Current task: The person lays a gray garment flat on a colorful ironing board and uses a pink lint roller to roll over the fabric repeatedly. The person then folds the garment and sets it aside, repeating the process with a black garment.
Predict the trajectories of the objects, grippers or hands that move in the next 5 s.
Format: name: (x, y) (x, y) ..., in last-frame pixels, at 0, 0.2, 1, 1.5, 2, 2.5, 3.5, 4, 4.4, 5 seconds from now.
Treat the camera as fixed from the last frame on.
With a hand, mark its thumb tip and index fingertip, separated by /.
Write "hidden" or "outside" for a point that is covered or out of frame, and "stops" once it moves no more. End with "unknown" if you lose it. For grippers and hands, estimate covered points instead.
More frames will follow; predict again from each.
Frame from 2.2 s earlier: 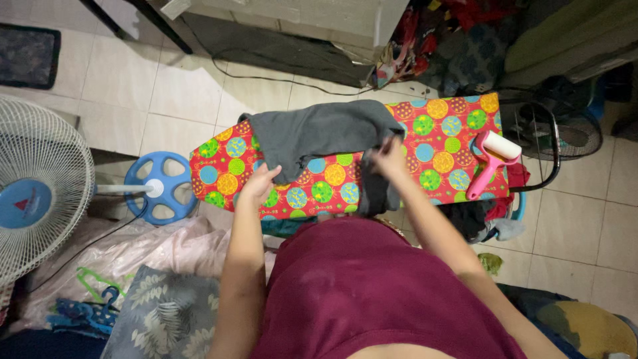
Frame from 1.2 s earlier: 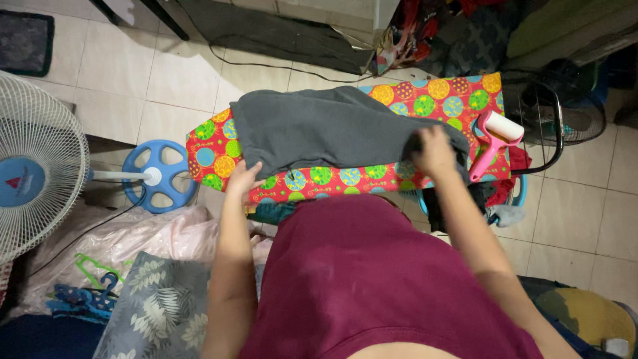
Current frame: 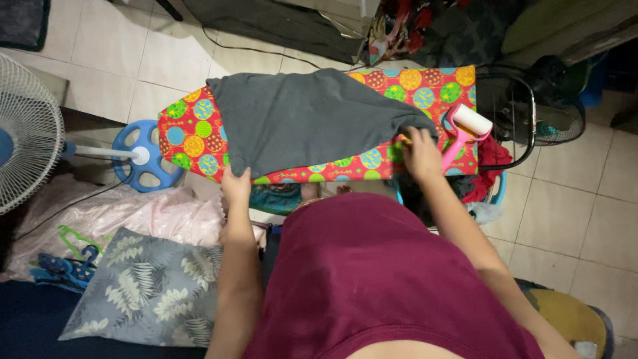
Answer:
gray pants: (307, 120) (306, 122) (329, 127) (323, 130) (316, 132) (304, 128) (315, 129) stops
pink lint roller: (464, 135) (464, 135) (471, 137) (390, 159) (343, 100) (336, 135) (299, 161) (248, 136) (205, 138) (268, 152)
left hand: (250, 167)/(231, 162) (250, 163)/(228, 159) (296, 167)/(286, 152) (346, 178)/(353, 172) (341, 180)/(348, 176) (323, 187)/(326, 173) (307, 198)/(312, 187) (303, 205)/(309, 191) stops
right hand: (405, 149)/(407, 131) (397, 136)/(394, 126) (452, 141)/(454, 140) (386, 168)/(389, 169) (339, 103)/(341, 104) (346, 139)/(343, 145) (315, 164)/(320, 171) (258, 140)/(267, 146) (233, 143)/(237, 148) (281, 155)/(288, 159)

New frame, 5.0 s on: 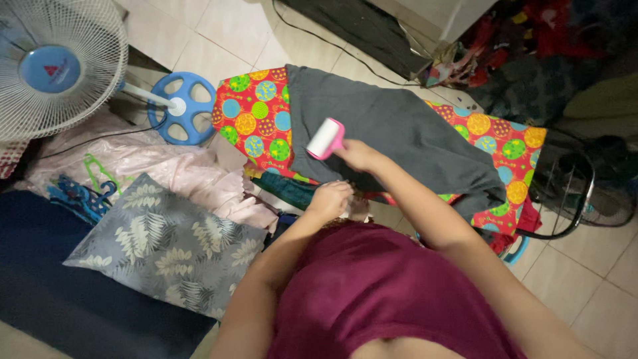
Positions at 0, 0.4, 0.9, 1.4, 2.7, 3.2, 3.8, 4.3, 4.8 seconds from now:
gray pants: (379, 132) (373, 128) (374, 130) (377, 131) (391, 123) (373, 128) (359, 116) (365, 119) (366, 101)
pink lint roller: (334, 145) (379, 160) (427, 157) (392, 100) (478, 185) (505, 124) (500, 107) (500, 99) (532, 88)
left hand: (345, 200)/(351, 191) (350, 192)/(354, 181) (377, 187)/(387, 181) (375, 190)/(383, 184) (391, 132)/(397, 121) (303, 128)/(302, 113) (310, 125)/(301, 120) (307, 117)/(302, 109) (297, 80)/(296, 67)
right hand: (335, 150)/(339, 154) (386, 169)/(388, 168) (429, 164)/(427, 168) (390, 102)/(391, 111) (456, 200)/(478, 196) (486, 154)/(505, 147) (478, 123)/(490, 120) (482, 118)/(502, 103) (508, 111)/(518, 106)

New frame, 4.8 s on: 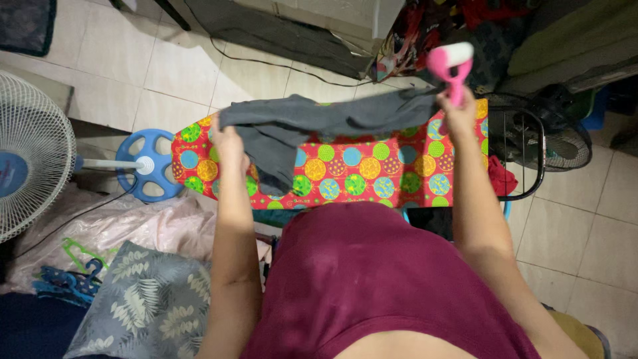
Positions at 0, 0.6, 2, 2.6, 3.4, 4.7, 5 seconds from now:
gray pants: (304, 122) (317, 157) (326, 146) (325, 153) (311, 151) (312, 146) (316, 143)
pink lint roller: (454, 72) (462, 134) (471, 130) (456, 126) (339, 153) (376, 152) (441, 157)
left hand: (229, 121)/(226, 109) (262, 198)/(266, 181) (289, 122)/(279, 114) (313, 165)/(310, 138) (308, 155)/(307, 133) stops
right hand: (439, 97)/(446, 90) (447, 158)/(455, 146) (458, 158)/(463, 139) (455, 151)/(459, 129) (339, 154)/(350, 153) (374, 157)/(390, 152) (440, 159)/(462, 160)

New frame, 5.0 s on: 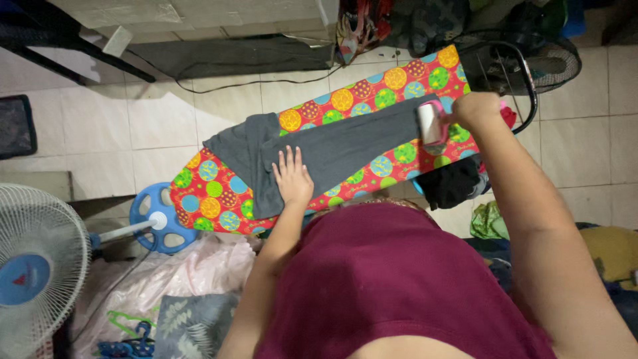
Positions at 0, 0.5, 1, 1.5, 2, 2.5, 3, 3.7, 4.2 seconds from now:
gray pants: (311, 152) (306, 152) (319, 153) (317, 153) (321, 147) (322, 151) (306, 160) (296, 155) (257, 182)
pink lint roller: (439, 123) (356, 139) (467, 99) (381, 134) (478, 98) (467, 106) (449, 112) stops
left hand: (304, 167)/(296, 147) (325, 153)/(313, 136) (327, 156)/(314, 139) (328, 154)/(316, 137) (329, 152)/(317, 135) (327, 152)/(319, 138) (237, 169)/(229, 166) (263, 165)/(270, 149) (206, 251)/(198, 211)
right hand: (438, 124)/(462, 118) (352, 143)/(364, 136) (464, 103)/(481, 95) (368, 138)/(381, 132) (476, 104)/(480, 112) (451, 130)/(467, 133) (349, 175)/(333, 160) (333, 145)/(333, 127) (280, 134)/(264, 123)

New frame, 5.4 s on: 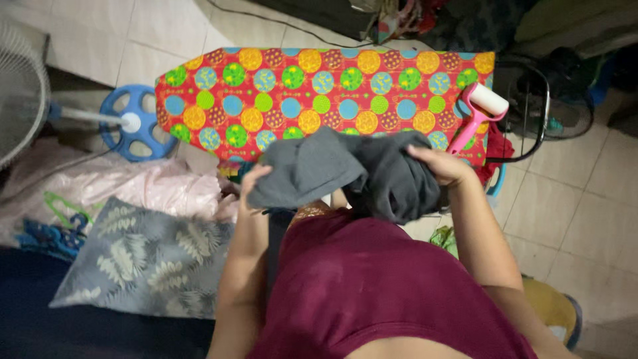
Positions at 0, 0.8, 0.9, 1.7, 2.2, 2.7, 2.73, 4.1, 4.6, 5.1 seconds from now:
gray pants: (351, 172) (318, 114) (315, 115) (338, 124) (340, 120) (339, 115) (338, 117) (330, 118) (321, 115) (336, 117)
pink lint roller: (477, 116) (477, 116) (477, 116) (477, 116) (492, 121) (422, 129) (413, 132) (318, 82) (329, 136) (267, 139)
left hand: (268, 170)/(283, 153) (212, 96)/(219, 83) (226, 91)/(230, 82) (303, 112)/(297, 90) (329, 118)/(322, 90) (367, 165)/(370, 152) (367, 165)/(371, 152) (324, 163)/(326, 157) (253, 137)/(242, 133) (242, 128)/(240, 131)
right hand: (414, 156)/(401, 156) (441, 98)/(446, 96) (432, 108)/(444, 94) (437, 140)/(448, 124) (467, 139)/(488, 138) (411, 147)/(414, 147) (407, 147)/(408, 148) (319, 86)/(320, 91) (347, 142)/(344, 147) (285, 146)/(283, 145)

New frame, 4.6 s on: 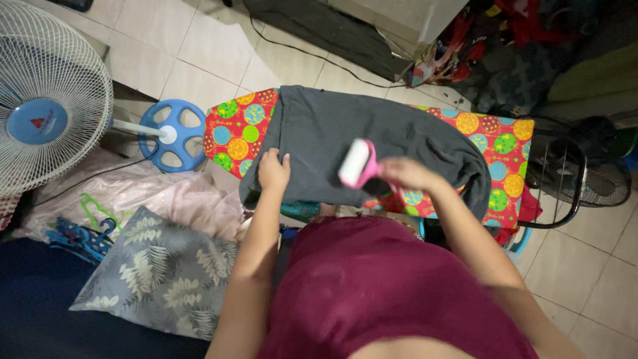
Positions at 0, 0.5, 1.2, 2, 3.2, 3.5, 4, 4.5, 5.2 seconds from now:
gray pants: (354, 140) (368, 142) (375, 142) (367, 148) (346, 145) (342, 147) (347, 149) (353, 147) (354, 152)
pink lint roller: (368, 168) (304, 162) (317, 139) (311, 129) (413, 171) (382, 130) (356, 121) (468, 153) (508, 170)
left hand: (287, 155)/(277, 150) (278, 145)/(275, 147) (277, 144)/(275, 147) (271, 147)/(270, 149) (307, 143)/(298, 123) (306, 144)/(296, 124) (303, 142)/(291, 123) (316, 140)/(310, 118) (390, 126)/(390, 116)
right hand: (380, 171)/(376, 175) (317, 168)/(315, 165) (325, 146)/(328, 143) (321, 135)/(326, 137) (417, 177)/(424, 174) (393, 137)/(399, 129) (365, 129)/(368, 129) (470, 173)/(472, 171) (472, 192)/(485, 180)

